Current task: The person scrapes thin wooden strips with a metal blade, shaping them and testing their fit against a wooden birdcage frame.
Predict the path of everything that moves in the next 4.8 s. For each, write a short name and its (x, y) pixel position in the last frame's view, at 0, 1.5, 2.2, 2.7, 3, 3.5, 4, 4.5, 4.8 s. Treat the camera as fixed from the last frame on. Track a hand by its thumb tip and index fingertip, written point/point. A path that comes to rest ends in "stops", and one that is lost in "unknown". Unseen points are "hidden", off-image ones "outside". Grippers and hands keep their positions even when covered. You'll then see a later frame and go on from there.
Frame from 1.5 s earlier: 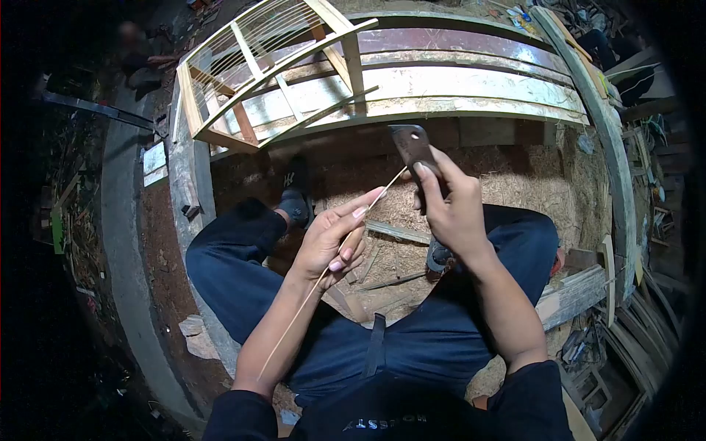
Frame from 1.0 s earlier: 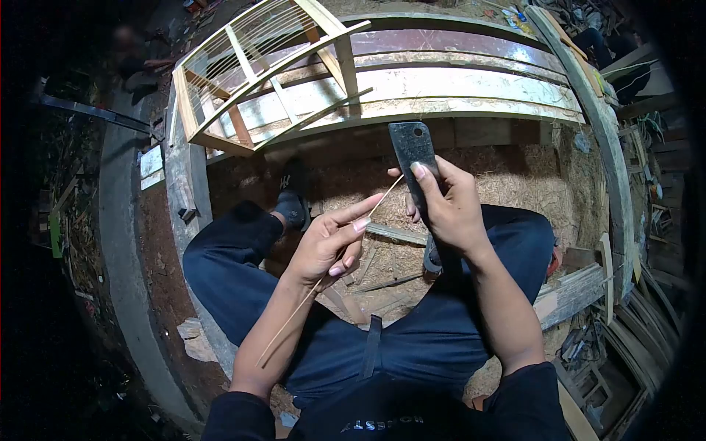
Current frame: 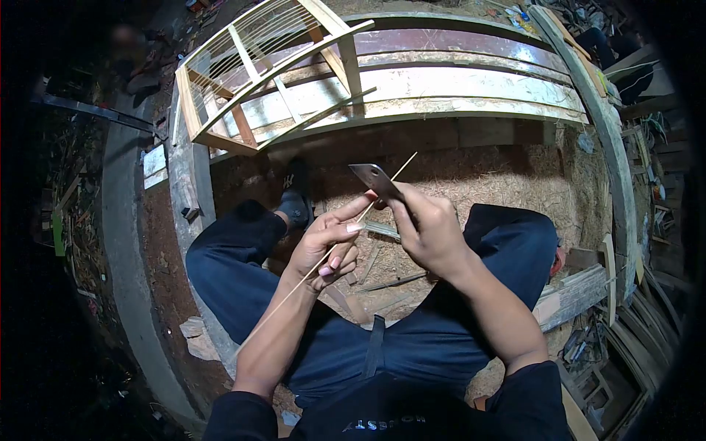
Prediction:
thin wooden strip: (331, 250) (322, 254) (353, 235) (383, 215) (386, 192) (373, 189) (371, 187) (373, 192) (382, 186)
flat metal blade with a hole: (394, 197) (381, 201) (459, 170) (491, 154) (407, 177) (378, 193) (366, 206) (396, 179) (400, 183)
left hand: (355, 223)/(375, 194) (345, 223)/(370, 191) (359, 230)/(378, 202) (367, 239)/(386, 212) (366, 226)/(379, 206) (356, 216)/(367, 200) (353, 214)/(364, 197) (357, 216)/(370, 198) (364, 217)/(375, 198)
right hand: (389, 203)/(384, 187) (387, 209)/(380, 178) (449, 147)/(432, 143) (492, 128)/(476, 119) (409, 191)/(400, 166) (385, 208)/(377, 167) (377, 220)/(360, 181) (395, 190)/(393, 151) (396, 191)/(390, 179)

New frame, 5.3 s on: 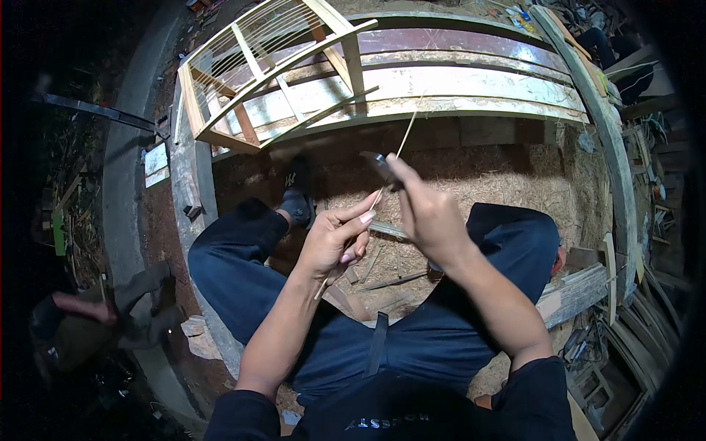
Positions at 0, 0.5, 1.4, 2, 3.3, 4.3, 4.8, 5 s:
flat metal blade with a hole: (395, 182) (402, 175) (402, 174) (401, 178) (419, 169) (388, 189) (394, 179) (387, 188)
right hand: (400, 196)/(395, 158) (402, 185)/(401, 149) (404, 186)/(404, 152) (396, 194)/(393, 161) (418, 170)/(404, 157) (394, 200)/(387, 162) (402, 191)/(398, 160) (394, 199)/(390, 163)

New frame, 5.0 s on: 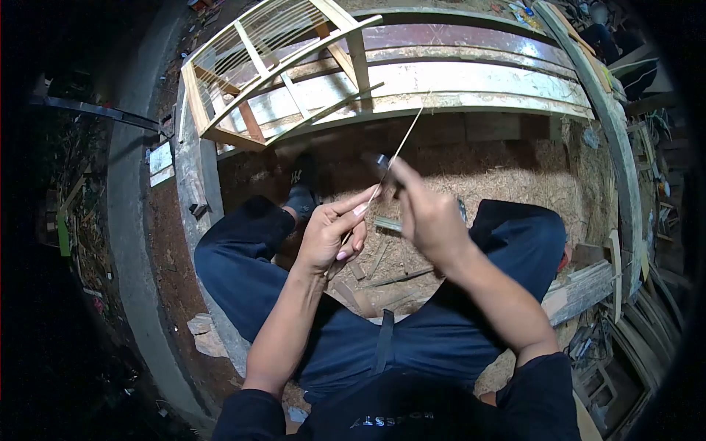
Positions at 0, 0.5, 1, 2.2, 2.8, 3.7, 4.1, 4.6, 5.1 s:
thin wooden strip: (383, 180) (384, 178) (401, 194) (280, 111) (243, 66) (231, 78) (228, 83) stops
flat metal blade with a hole: (395, 184) (382, 198) (466, 148) (404, 102) (390, 26) (365, 10) (361, 11) (371, 11) (368, 17)
left hand: (362, 206)/(378, 192) (363, 206)/(377, 185) (381, 223)/(393, 197) (208, 151)/(213, 151) (170, 126)/(164, 118) (171, 129)/(172, 129) (182, 121)/(183, 119) (183, 131)/(182, 128) (184, 134)/(182, 131)
right hand: (402, 195)/(398, 159) (391, 209)/(383, 177) (456, 132)/(457, 112) (384, 50)/(385, 60) (348, 4)/(354, 10) (339, 18)/(347, 13) (336, 17)/(342, 13) (350, 12)/(346, 8) (355, 16)/(335, 7)

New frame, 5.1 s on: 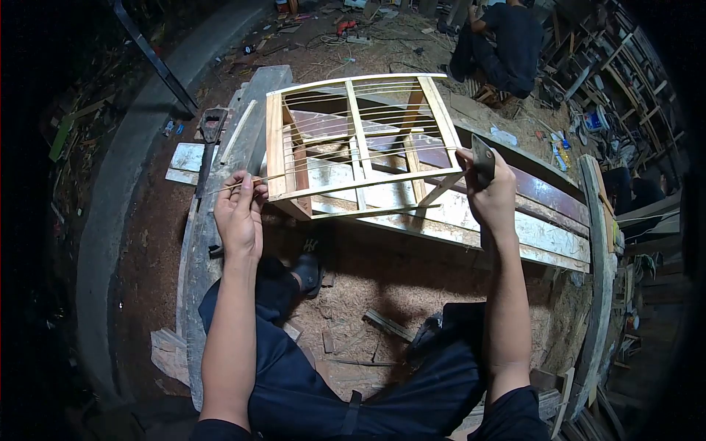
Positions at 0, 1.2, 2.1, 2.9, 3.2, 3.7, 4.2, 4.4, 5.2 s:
thin wooden strip: (329, 165) (318, 166) (318, 168) (319, 167) (319, 167) (320, 167) (324, 173) (330, 179) (421, 300)
flat metal blade with a hole: (484, 176) (475, 169) (476, 170) (476, 170) (476, 170) (476, 170) (476, 170) (483, 178) (426, 351)
left hand: (246, 179)/(244, 171) (253, 178)/(244, 166) (255, 180)/(244, 167) (252, 180)/(204, 176) (253, 184)/(257, 171) (262, 185)/(265, 176) (267, 189)/(263, 183) (266, 204)/(263, 198) (377, 349)/(390, 334)
right hand: (473, 167)/(463, 148) (465, 162)/(453, 145) (463, 158)/(454, 145) (461, 165)/(453, 147) (462, 167)/(453, 146) (462, 166)/(454, 147) (461, 163)/(455, 149) (471, 166)/(464, 145) (412, 360)/(426, 340)

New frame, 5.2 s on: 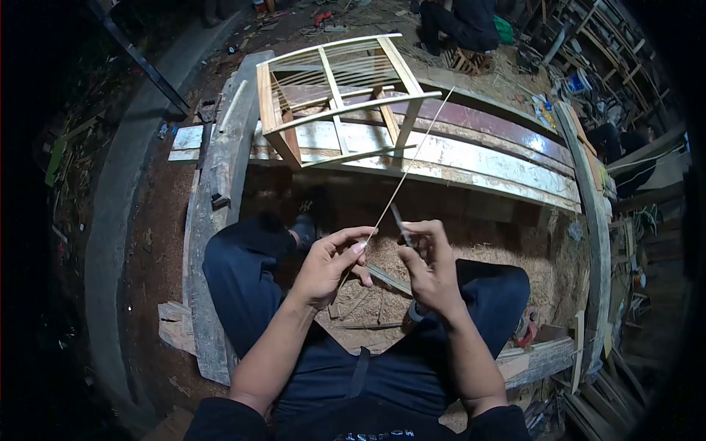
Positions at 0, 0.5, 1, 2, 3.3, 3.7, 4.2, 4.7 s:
thin wooden strip: (395, 193) (389, 205) (383, 214) (387, 215) (394, 213) stops
flat metal blade with a hole: (407, 240) (391, 261) (397, 249) (402, 246) (399, 253) (415, 235) (400, 250) (402, 241)
left hand: (361, 245)/(373, 233) (362, 243)/(376, 226) (360, 245)/(375, 223) (360, 243)/(376, 225) (365, 247)/(381, 228) (366, 245)/(384, 231) (374, 244)/(386, 235) (375, 245)/(390, 230)
right hand: (396, 251)/(405, 229) (377, 267)/(379, 237) (385, 253)/(388, 228) (388, 250)/(392, 226) (388, 256)/(390, 233) (401, 238)/(407, 217) (387, 254)/(390, 217) (389, 248)/(385, 214)

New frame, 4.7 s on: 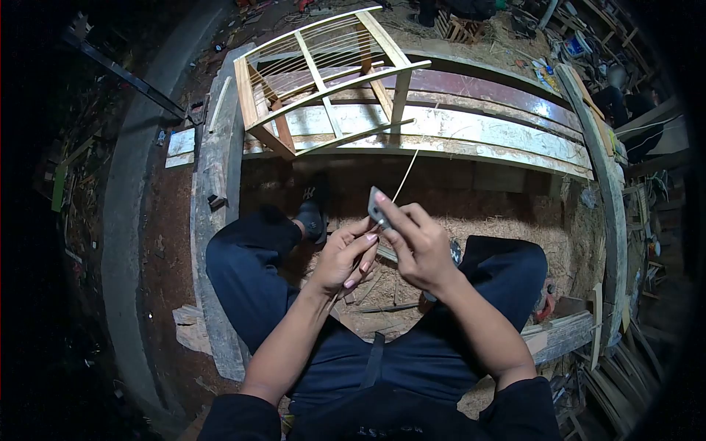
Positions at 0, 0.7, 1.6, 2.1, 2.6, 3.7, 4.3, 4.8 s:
flat metal blade with a hole: (399, 227) (389, 236) (392, 235) (396, 231) (402, 223) (394, 235) (401, 225) (389, 246)
left hand: (372, 233)/(388, 215) (368, 229)/(386, 217) (368, 228)/(383, 209) (365, 231)/(382, 207) (361, 228)/(380, 208) (365, 228)/(381, 205) stops

